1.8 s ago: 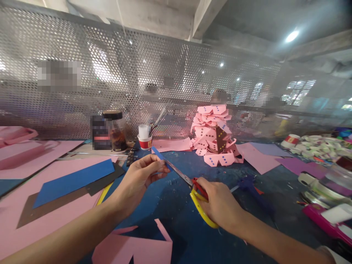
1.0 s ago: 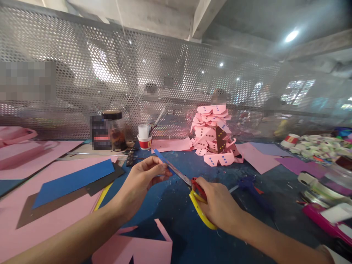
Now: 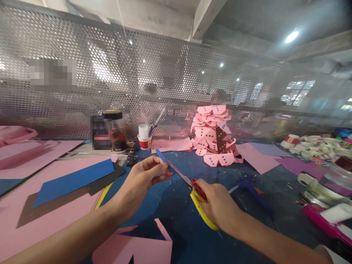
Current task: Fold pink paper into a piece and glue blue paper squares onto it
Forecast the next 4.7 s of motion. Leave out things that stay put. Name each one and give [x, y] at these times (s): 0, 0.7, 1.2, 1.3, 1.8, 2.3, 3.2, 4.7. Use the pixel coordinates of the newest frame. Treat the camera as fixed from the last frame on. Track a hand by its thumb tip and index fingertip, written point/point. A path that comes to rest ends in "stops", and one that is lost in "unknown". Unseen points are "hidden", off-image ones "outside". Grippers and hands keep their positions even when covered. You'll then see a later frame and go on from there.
small blue paper strip: [164, 159] [164, 160] [166, 162] [166, 162] [166, 162] [166, 162] [168, 165] [172, 170]

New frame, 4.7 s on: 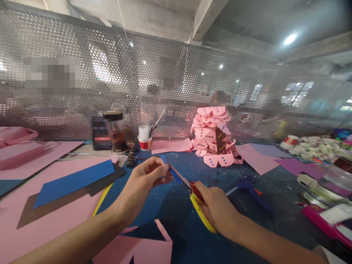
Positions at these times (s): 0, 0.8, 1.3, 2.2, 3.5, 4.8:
scissors with yellow and red handles: [193, 191] [192, 192] [192, 193] [192, 192] [193, 192] [202, 176]
small blue paper strip: [172, 171] [174, 176] [175, 178] [176, 180] [176, 179] [182, 181]
left hand: [171, 165]/[167, 170] [171, 165]/[166, 170] [172, 167]/[167, 172] [172, 168]/[168, 173] [174, 169]/[168, 173] [176, 172]/[172, 179]
right hand: [197, 198]/[195, 196] [194, 199]/[194, 196] [195, 199]/[193, 197] [195, 199]/[194, 197] [194, 201]/[194, 201] [192, 183]/[195, 192]

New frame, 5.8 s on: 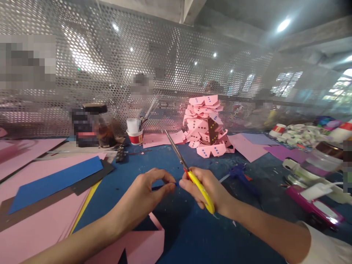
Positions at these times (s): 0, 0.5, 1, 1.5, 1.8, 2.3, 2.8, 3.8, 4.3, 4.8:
scissors with yellow and red handles: [188, 170] [194, 176] [195, 188] stops
small blue paper strip: [172, 185] [164, 166] stops
left hand: [175, 182]/[175, 186] [165, 166]/[165, 166] [165, 165]/[165, 169] [167, 167]/[167, 170] [167, 167]/[166, 171] [167, 167]/[166, 171] [166, 167]/[166, 170] [166, 166]/[166, 168] [167, 168]/[167, 171] [167, 168]/[166, 171]
right hand: [179, 181]/[185, 184] [193, 188]/[196, 190] [197, 196]/[200, 197] [196, 196]/[198, 195] [197, 196]/[200, 195] [196, 194]/[198, 190] [196, 194]/[198, 189] [197, 195]/[197, 188] [197, 197]/[198, 192] [197, 196]/[200, 193]

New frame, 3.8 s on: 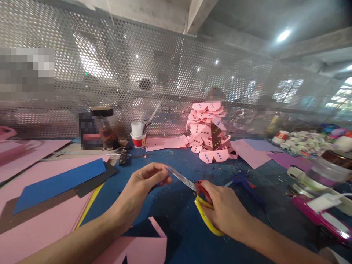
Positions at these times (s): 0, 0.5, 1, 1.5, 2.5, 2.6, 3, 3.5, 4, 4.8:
right hand: [200, 201]/[200, 194] [200, 203]/[200, 198] [200, 203]/[203, 200] [200, 201]/[203, 199] [201, 203]/[200, 197] [202, 204]/[201, 198] [201, 207]/[200, 201] stops

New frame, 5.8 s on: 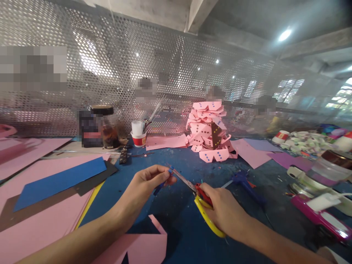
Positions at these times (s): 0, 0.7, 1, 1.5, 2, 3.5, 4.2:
small blue paper strip: [163, 182] [175, 181] [176, 181] [178, 182] stops

